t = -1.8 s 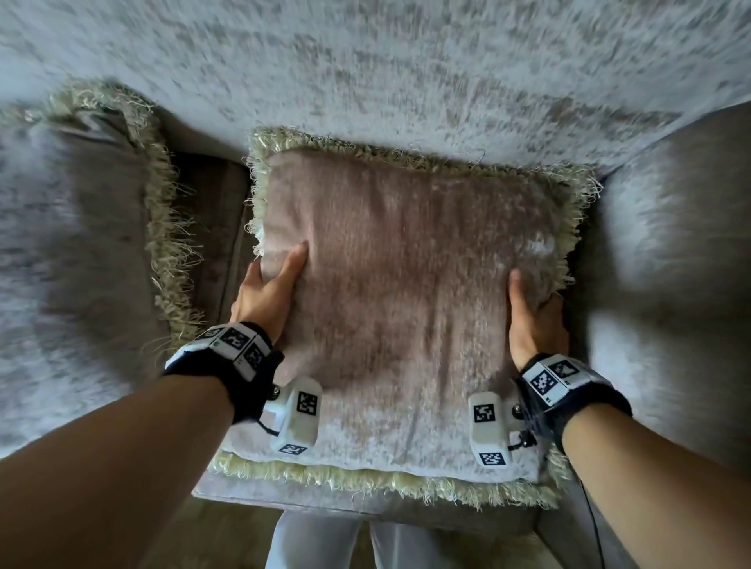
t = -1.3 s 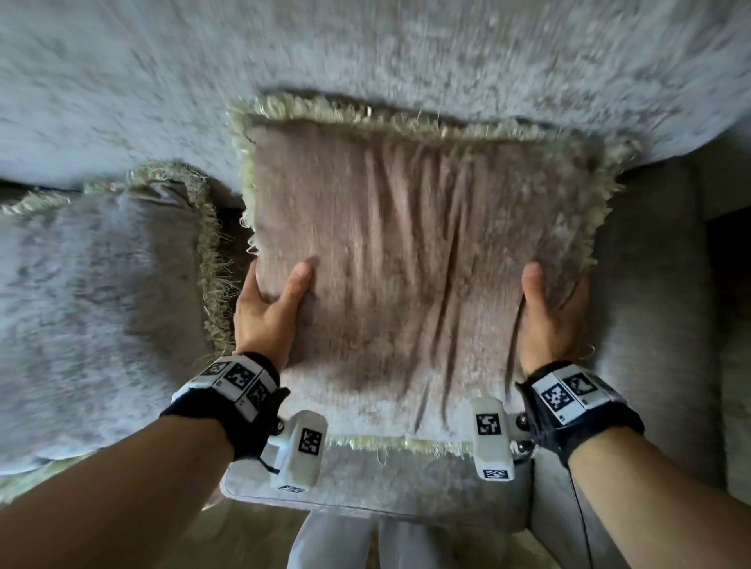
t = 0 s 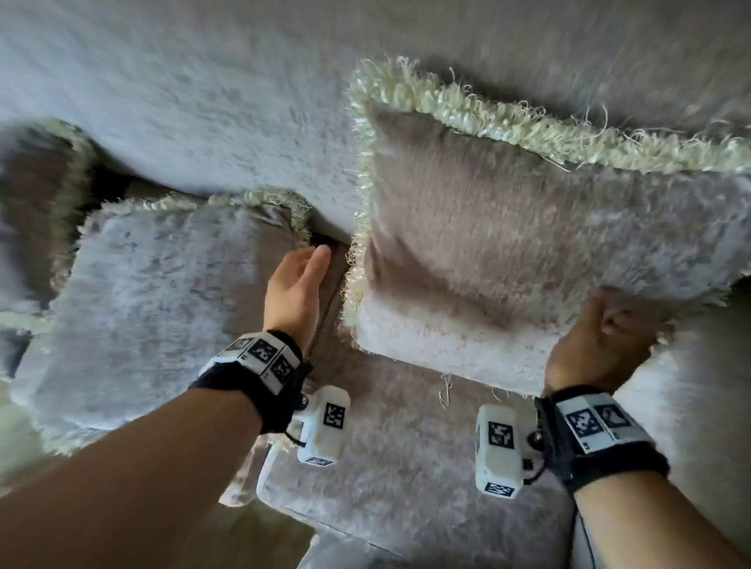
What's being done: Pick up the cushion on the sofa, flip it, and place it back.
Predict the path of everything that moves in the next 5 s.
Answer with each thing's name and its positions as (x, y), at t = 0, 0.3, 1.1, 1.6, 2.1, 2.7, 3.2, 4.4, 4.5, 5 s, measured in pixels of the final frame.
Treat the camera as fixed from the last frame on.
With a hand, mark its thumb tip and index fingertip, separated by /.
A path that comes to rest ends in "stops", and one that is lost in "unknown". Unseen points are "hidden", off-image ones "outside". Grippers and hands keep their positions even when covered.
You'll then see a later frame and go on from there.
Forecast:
grey-mauve fringed velvet cushion: (164, 311) (164, 311) (175, 316) (178, 313) (134, 177) (200, 171) (22, 182) stops
mottled mauve fringed velvet cushion: (29, 223) (29, 223) (29, 223) (29, 223) (29, 223) (29, 223) (29, 223) outside outside outside
left hand: (324, 246)/(323, 250) (105, 240)/(130, 262) (69, 259)/(82, 278) (84, 238)/(106, 274) outside/(9, 159) (45, 112)/(91, 135) outside outside outside outside
right hand: (601, 288)/(598, 309) (329, 244)/(341, 285) (227, 258)/(283, 278) (224, 239)/(279, 269) (170, 172)/(232, 185) (210, 175)/(280, 191) outside/(50, 114) outside/(66, 188) outside/(57, 187) outside

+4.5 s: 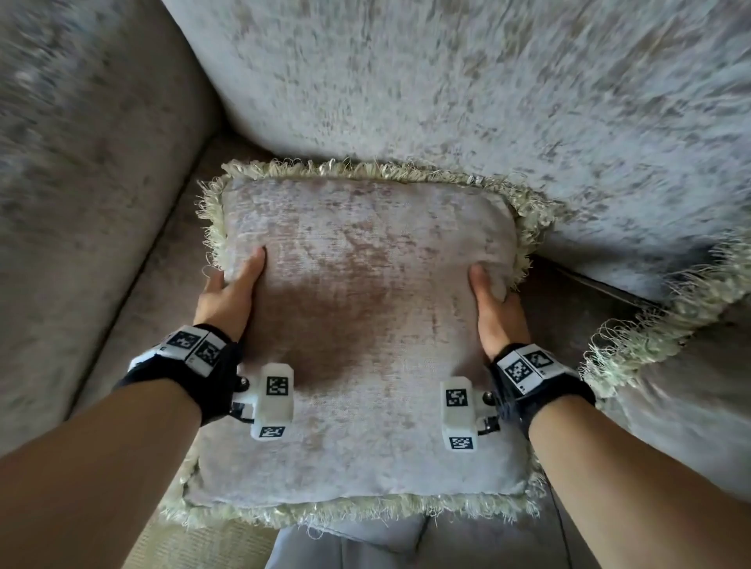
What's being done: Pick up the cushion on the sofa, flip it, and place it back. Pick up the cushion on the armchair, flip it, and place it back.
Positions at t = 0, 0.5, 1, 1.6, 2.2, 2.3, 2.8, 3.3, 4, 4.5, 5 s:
mottled mauve fringed velvet cushion: (364, 340) (355, 227) (368, 83) (357, 80) hidden hidden hidden hidden hidden hidden hidden
left hand: (260, 247)/(238, 267) (150, 133)/(160, 153) (173, 1)/(180, 6) (179, 17)/(176, 5) unknown
right hand: (477, 255)/(493, 290) (559, 216)/(549, 225) (538, 192)/(566, 184) (536, 136)/(588, 188) unknown

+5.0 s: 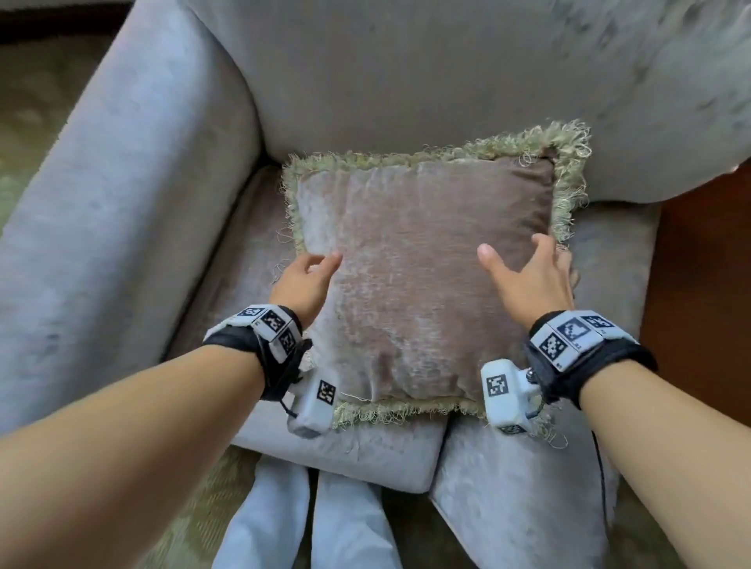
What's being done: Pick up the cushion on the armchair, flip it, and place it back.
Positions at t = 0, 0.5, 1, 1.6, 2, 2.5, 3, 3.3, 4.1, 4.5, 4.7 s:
dusty pink fringed velvet cushion: (425, 279) (426, 278) (397, 235) (396, 152) (398, 155) (390, 179) stops
left hand: (346, 246)/(335, 263) (333, 235)/(305, 258) (289, 213)/(273, 216) (292, 111)/(277, 112) (295, 106)/(276, 106) (309, 204)/(299, 196) (451, 214)/(407, 197) unknown
right hand: (484, 249)/(536, 237) (490, 230)/(548, 240) (500, 217)/(532, 224) (501, 195)/(536, 208) (500, 189)/(538, 202) (524, 247)/(523, 266) outside unknown

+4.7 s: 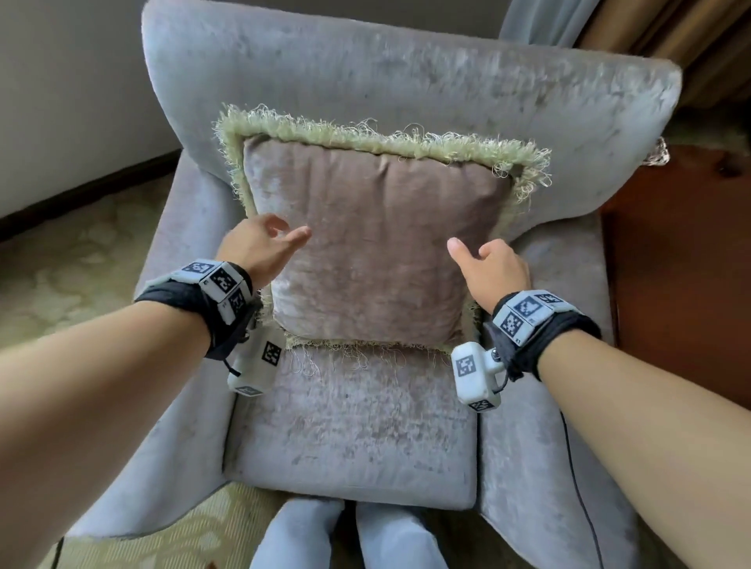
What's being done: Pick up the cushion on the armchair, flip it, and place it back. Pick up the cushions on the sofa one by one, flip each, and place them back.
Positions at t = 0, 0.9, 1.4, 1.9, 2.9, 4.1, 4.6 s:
dusty pink fringed velvet cushion: (371, 241) (378, 220) (367, 193) (375, 203) hidden hidden hidden
left hand: (316, 224)/(295, 233) (310, 237)/(291, 233) (315, 242)/(305, 257) (305, 217)/(288, 218) unknown
right hand: (454, 240)/(475, 258) (443, 207)/(488, 199) (414, 165)/(471, 139) (443, 193)/(475, 188) unknown

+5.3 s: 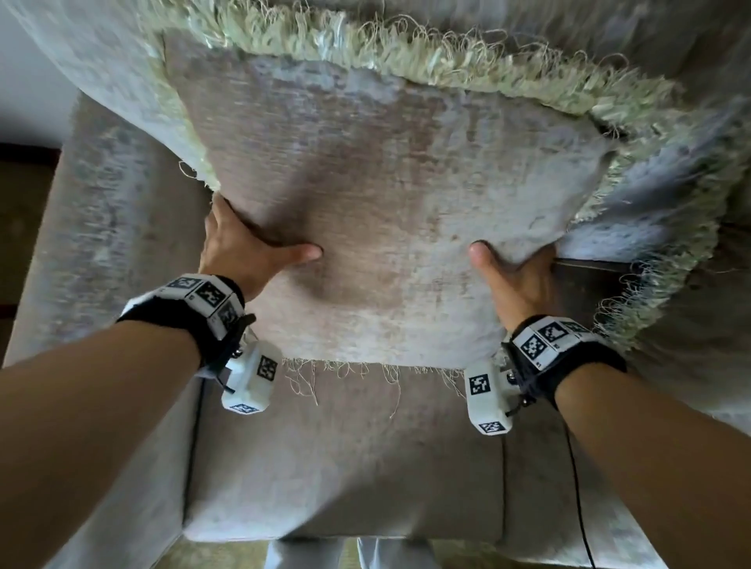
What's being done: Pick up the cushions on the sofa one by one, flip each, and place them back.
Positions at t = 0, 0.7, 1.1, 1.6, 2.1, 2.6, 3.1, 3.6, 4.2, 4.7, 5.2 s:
grey-mauve fringed velvet cushion: (698, 317) (698, 317) (698, 317) (698, 317) (698, 317) (698, 317) (698, 317) (698, 317) (698, 317) outside outside
mottled mauve fringed velvet cushion: (393, 205) (333, 167) (330, 177) (415, 267) stops
left hand: (320, 249)/(228, 200) (268, 291)/(250, 288) (273, 273)/(265, 293) (309, 215)/(284, 198) unknown
right hand: (479, 251)/(537, 237) (413, 130)/(496, 61) (387, 159)/(468, 86) (470, 214)/(528, 187) unknown

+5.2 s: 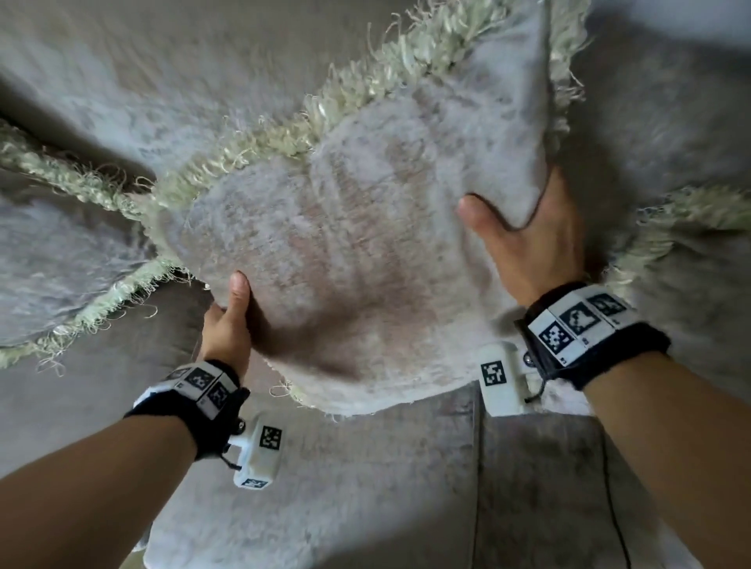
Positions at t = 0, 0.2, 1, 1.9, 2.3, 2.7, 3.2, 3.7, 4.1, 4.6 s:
pinkish-brown fringed velvet cushion: (698, 287) (698, 287) (698, 287) (698, 287) (698, 287) (698, 287) (698, 287) (698, 287) (724, 307) outside
grey-mauve fringed velvet cushion: (381, 241) (363, 242) (372, 270) stops
left hand: (226, 268)/(236, 296) (237, 281)/(248, 308) (257, 219)/(248, 230) unknown
right hand: (467, 196)/(525, 158) (412, 177)/(469, 144) (482, 223)/(519, 208) unknown

